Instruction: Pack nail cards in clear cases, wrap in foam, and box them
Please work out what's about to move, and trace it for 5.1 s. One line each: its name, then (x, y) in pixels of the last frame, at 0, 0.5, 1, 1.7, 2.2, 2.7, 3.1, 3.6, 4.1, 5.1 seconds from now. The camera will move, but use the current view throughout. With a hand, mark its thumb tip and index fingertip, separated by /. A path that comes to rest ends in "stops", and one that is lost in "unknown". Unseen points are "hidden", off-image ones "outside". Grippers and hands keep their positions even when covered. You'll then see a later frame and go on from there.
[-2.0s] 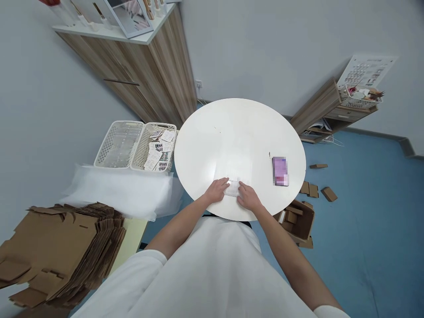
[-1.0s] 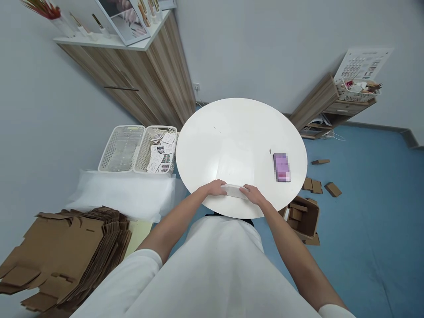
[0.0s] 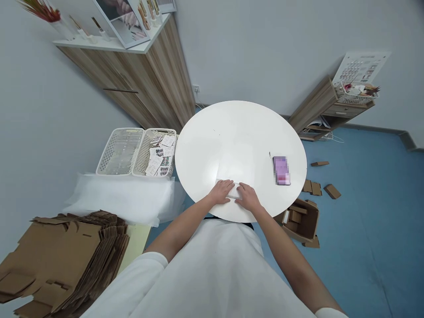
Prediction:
white foam-wrapped nail card case: (234, 191) (232, 199) (230, 189) (233, 188) (235, 192) (238, 180) (250, 185) (253, 188) (251, 195) (249, 198)
left hand: (230, 200)/(236, 187) (228, 206)/(230, 199) (220, 187)/(220, 186) (227, 197)/(230, 186) (231, 199)/(234, 190) (229, 179)/(227, 180) (241, 182)/(241, 181) (244, 181)/(246, 179) (242, 184)/(246, 183) (240, 201)/(248, 195)
right hand: (237, 200)/(237, 190) (237, 207)/(237, 201) (241, 185)/(241, 186) (237, 197)/(237, 186) (240, 201)/(239, 192) (246, 179)/(247, 177) (259, 188)/(260, 187) (263, 193)/(264, 194) (260, 203)/(262, 208) (255, 205)/(261, 207)

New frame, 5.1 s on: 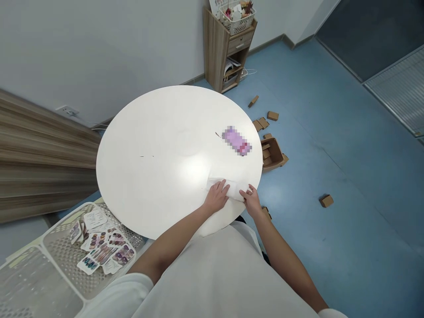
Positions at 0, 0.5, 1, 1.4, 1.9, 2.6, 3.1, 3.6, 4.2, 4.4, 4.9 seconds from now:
white foam-wrapped nail card case: (232, 188) (230, 191) (225, 191) (223, 189) (219, 188) (212, 193) (209, 186) (209, 185) (212, 187) (212, 187) (227, 199)
left hand: (227, 197)/(229, 186) (228, 203)/(234, 193) (228, 209)/(232, 196) (227, 209)/(230, 196) (235, 200)/(228, 188) (212, 200)/(202, 206) (220, 191)/(217, 190) (220, 194)/(219, 187) (224, 195)/(215, 187) (224, 197)/(215, 187) (229, 207)/(224, 196)
right hand: (241, 191)/(245, 185) (237, 193)/(240, 195) (236, 193)/(234, 190) (230, 199)/(230, 186) (230, 192)/(223, 180) (224, 190)/(213, 182) (221, 191)/(210, 185) (218, 185)/(211, 182) (228, 192)/(219, 189) (228, 190)/(217, 190) (236, 197)/(225, 197)

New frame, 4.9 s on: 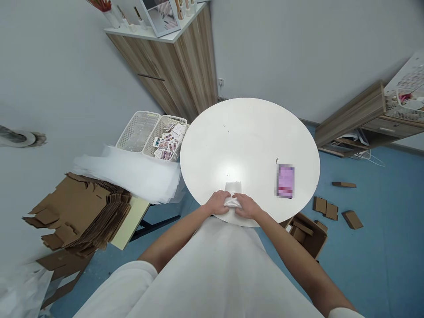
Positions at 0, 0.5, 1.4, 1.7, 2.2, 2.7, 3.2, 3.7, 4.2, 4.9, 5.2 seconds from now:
white foam-wrapped nail card case: (233, 199) (232, 187) (234, 186) (234, 186) (209, 166) (194, 150) stops
left hand: (226, 207)/(232, 198) (227, 188)/(225, 188) (226, 186)/(222, 184) (227, 190)/(224, 184) (202, 171)/(200, 165) (190, 161)/(186, 151) (190, 162)/(185, 150) (186, 177)/(182, 166) (189, 205)/(190, 194) (105, 221)/(103, 213) (85, 228)/(79, 221)
right hand: (238, 209)/(232, 199) (238, 187)/(239, 183) (243, 193)/(245, 188) (243, 192)/(244, 188) (211, 174)/(215, 169) (192, 157)/(199, 152) (190, 157)/(198, 150) (206, 179)/(213, 171) (203, 197)/(204, 188) (129, 207)/(129, 201) (105, 204)/(103, 190)

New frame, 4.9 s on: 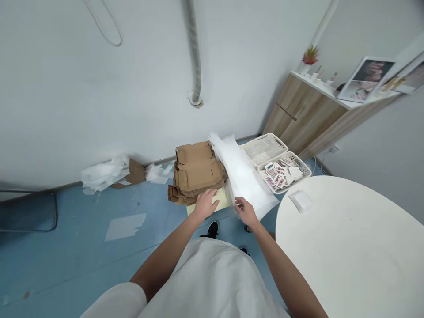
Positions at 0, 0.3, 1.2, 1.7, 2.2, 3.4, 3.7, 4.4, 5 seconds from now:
brown cardboard folding mailer box: (197, 165) (197, 165) (195, 167) (198, 165) (197, 164) (220, 167) (254, 179) (349, 260) (345, 278)
left hand: (217, 201)/(217, 192) (200, 190)/(198, 180) (191, 190)/(190, 187) (198, 190)/(196, 182) (196, 189)/(196, 182) (201, 179)/(194, 169) (228, 186)/(230, 183) (311, 240)/(310, 236) (316, 271)/(311, 248)
right hand: (236, 206)/(235, 199) (220, 186)/(224, 174) (219, 178)/(219, 177) (220, 168)/(220, 168) (217, 173)/(218, 166) (243, 181)/(243, 176) (284, 211)/(283, 205) outside outside

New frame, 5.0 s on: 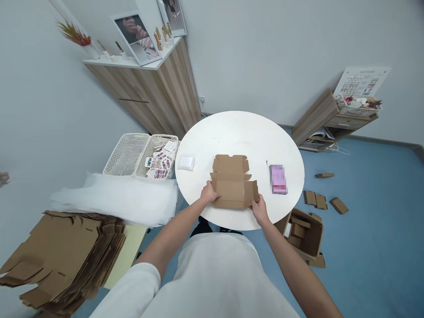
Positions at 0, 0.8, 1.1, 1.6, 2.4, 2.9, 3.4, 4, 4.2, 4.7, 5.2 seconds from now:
right hand: (251, 200)/(253, 194) (256, 199)/(256, 195) (259, 199)/(259, 195) (253, 183)/(257, 174) (249, 180)/(246, 173) (240, 195)/(243, 176) (236, 207)/(236, 181) (234, 209)/(233, 185) stops

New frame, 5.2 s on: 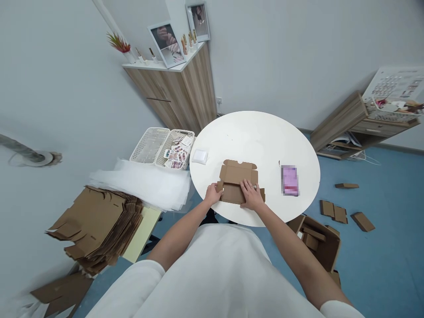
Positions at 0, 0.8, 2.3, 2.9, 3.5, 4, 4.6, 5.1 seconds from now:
left hand: (222, 190)/(217, 184) (217, 187)/(217, 189) (218, 202)/(224, 177) (218, 202)/(223, 177) (218, 203)/(224, 178) (220, 203)/(224, 178) stops
right hand: (241, 206)/(240, 183) (235, 209)/(234, 182) (252, 201)/(264, 195) (250, 205)/(252, 191) (252, 205)/(258, 187) (249, 205)/(248, 190) (244, 197)/(248, 191) (246, 199)/(247, 197)

